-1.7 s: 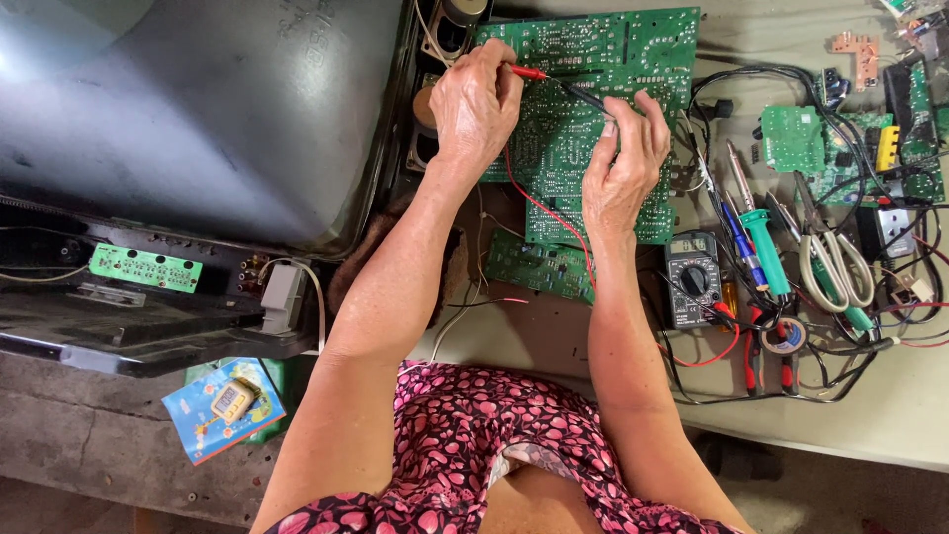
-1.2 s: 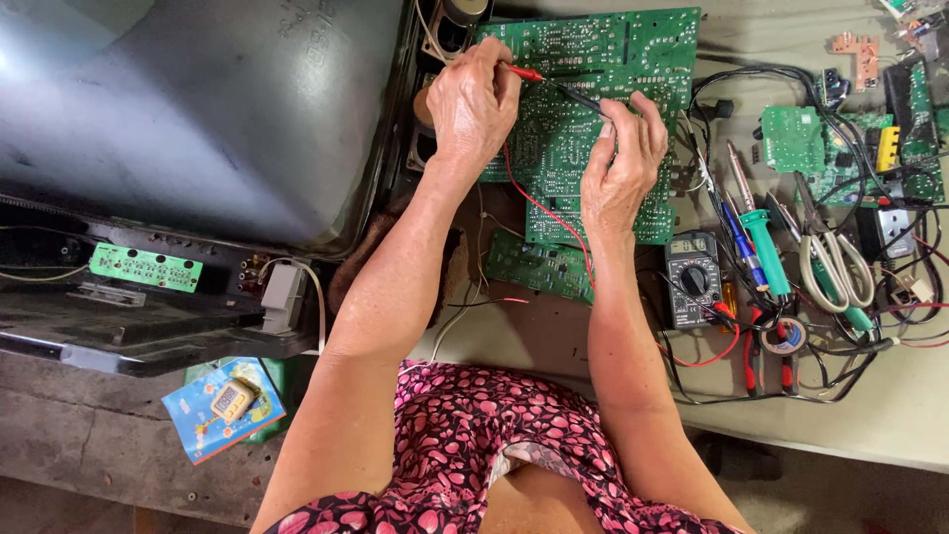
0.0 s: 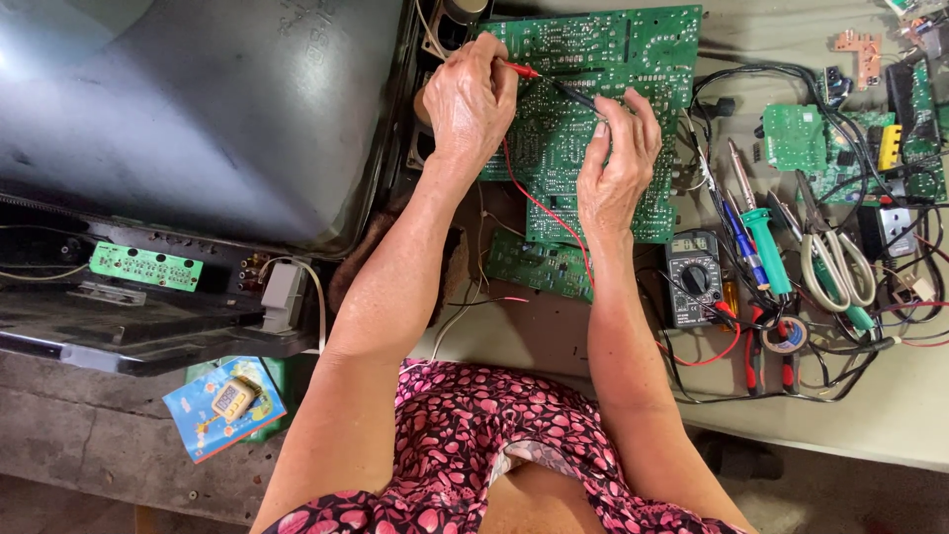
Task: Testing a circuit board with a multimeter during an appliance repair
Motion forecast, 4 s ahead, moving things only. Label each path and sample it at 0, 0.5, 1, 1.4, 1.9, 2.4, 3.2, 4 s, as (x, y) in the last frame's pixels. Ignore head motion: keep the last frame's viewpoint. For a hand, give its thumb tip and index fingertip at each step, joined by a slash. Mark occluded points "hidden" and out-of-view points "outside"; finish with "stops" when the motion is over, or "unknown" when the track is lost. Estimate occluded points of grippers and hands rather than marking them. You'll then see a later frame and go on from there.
red multimeter probe: (519, 68) (524, 74) (517, 81) (521, 83) (522, 87) stops
black multimeter probe: (580, 96) (583, 99) (581, 111) (587, 112) (591, 113) (587, 115) stops
left hand: (494, 67)/(497, 69) (497, 67)/(498, 72) (489, 79)/(500, 80) (496, 90)/(506, 84) stops
right hand: (606, 125)/(596, 104) (613, 127)/(598, 105) (607, 146)/(595, 122) (609, 150)/(597, 123) (611, 151)/(604, 123) (604, 151)/(596, 125) stops

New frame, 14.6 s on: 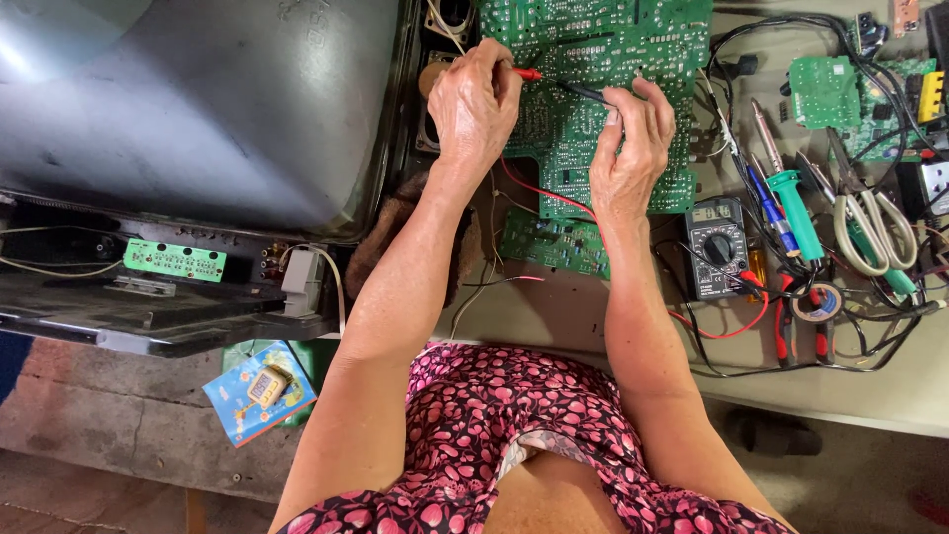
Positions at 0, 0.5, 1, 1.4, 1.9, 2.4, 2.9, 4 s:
red multimeter probe: (525, 74) (532, 68) (541, 73) (542, 74) (543, 75) (544, 73) (548, 76) (553, 77)
black multimeter probe: (589, 93) (626, 82) (626, 86) (619, 86) (618, 88) (630, 87) (629, 88) (640, 89)
left hand: (501, 71)/(503, 72) (512, 75)/(520, 67) (523, 77)/(531, 67) (523, 79)/(532, 69) (523, 79)/(532, 71) (526, 79)/(535, 72) (528, 80)/(538, 73) (534, 81)/(544, 73)
right hand: (619, 113)/(604, 98) (655, 105)/(647, 86) (654, 106)/(640, 89) (648, 110)/(634, 92) (650, 109)/(635, 92) (661, 108)/(645, 92) (662, 107)/(645, 92) (670, 107)/(657, 90)

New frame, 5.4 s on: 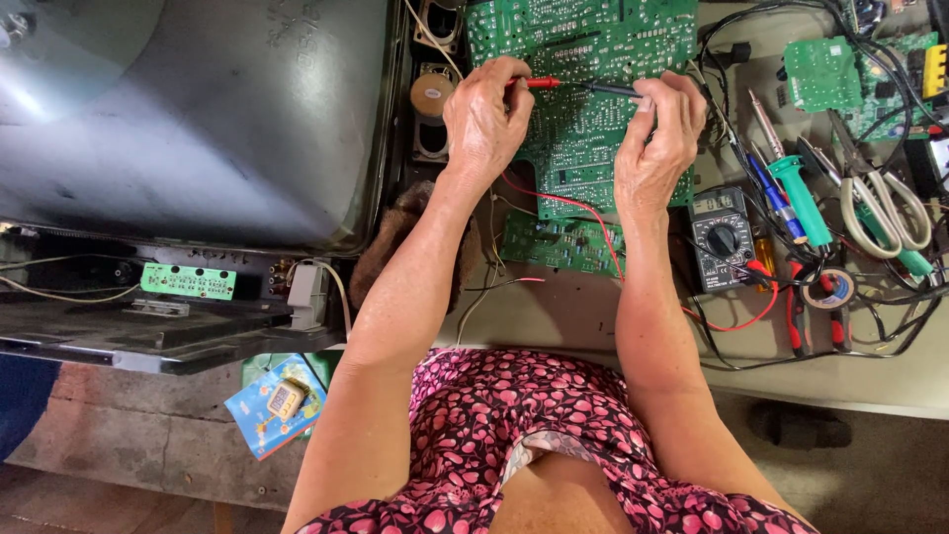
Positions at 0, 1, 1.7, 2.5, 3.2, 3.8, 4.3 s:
red multimeter probe: (535, 83) (532, 83) (529, 83) (526, 85) (522, 81) (518, 67) (543, 66)
black multimeter probe: (618, 89) (612, 89) (604, 92) (598, 92) (590, 91) (604, 85) (626, 76)
left hand: (517, 84)/(523, 78) (513, 82)/(519, 81) (508, 83)/(513, 83) (507, 83)/(509, 85) (502, 81)/(505, 82) (498, 72)/(504, 64) (522, 78)/(532, 56)
right hand: (653, 100)/(636, 89) (648, 102)/(628, 91) (638, 103)/(622, 91) (630, 104)/(617, 92) (620, 105)/(608, 93) (629, 106)/(620, 87) (667, 99)/(652, 80)

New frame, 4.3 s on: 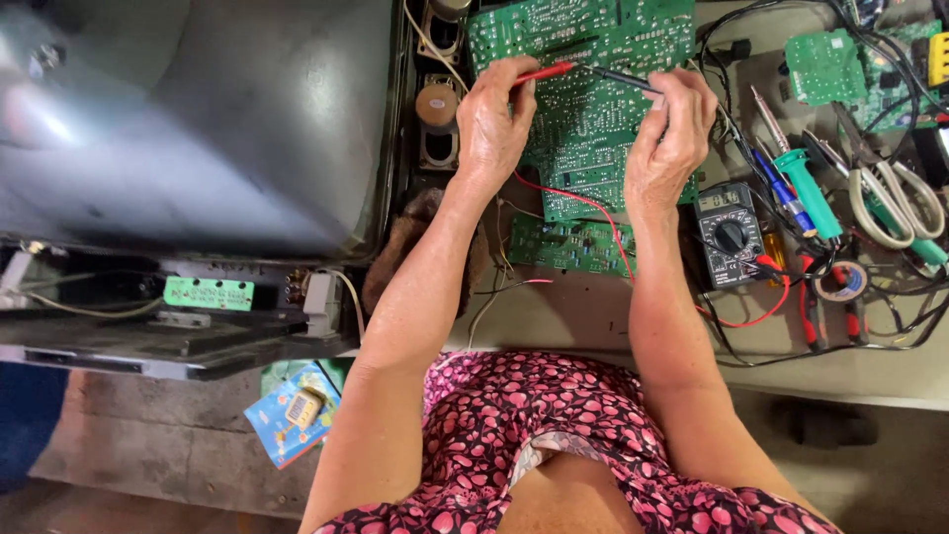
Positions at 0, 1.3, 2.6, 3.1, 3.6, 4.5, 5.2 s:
red multimeter probe: (544, 73) (576, 75) stops
black multimeter probe: (626, 79) (650, 78) (641, 75) (640, 76) (637, 78) (641, 77) (649, 80)
left hand: (524, 85)/(533, 64) (550, 86)/(563, 74) stops
right hand: (667, 100)/(652, 82) (691, 97)/(671, 84) (682, 97)/(661, 82) (681, 97)/(659, 84) (675, 96)/(656, 82) (678, 96)/(660, 81) (688, 98)/(666, 82)

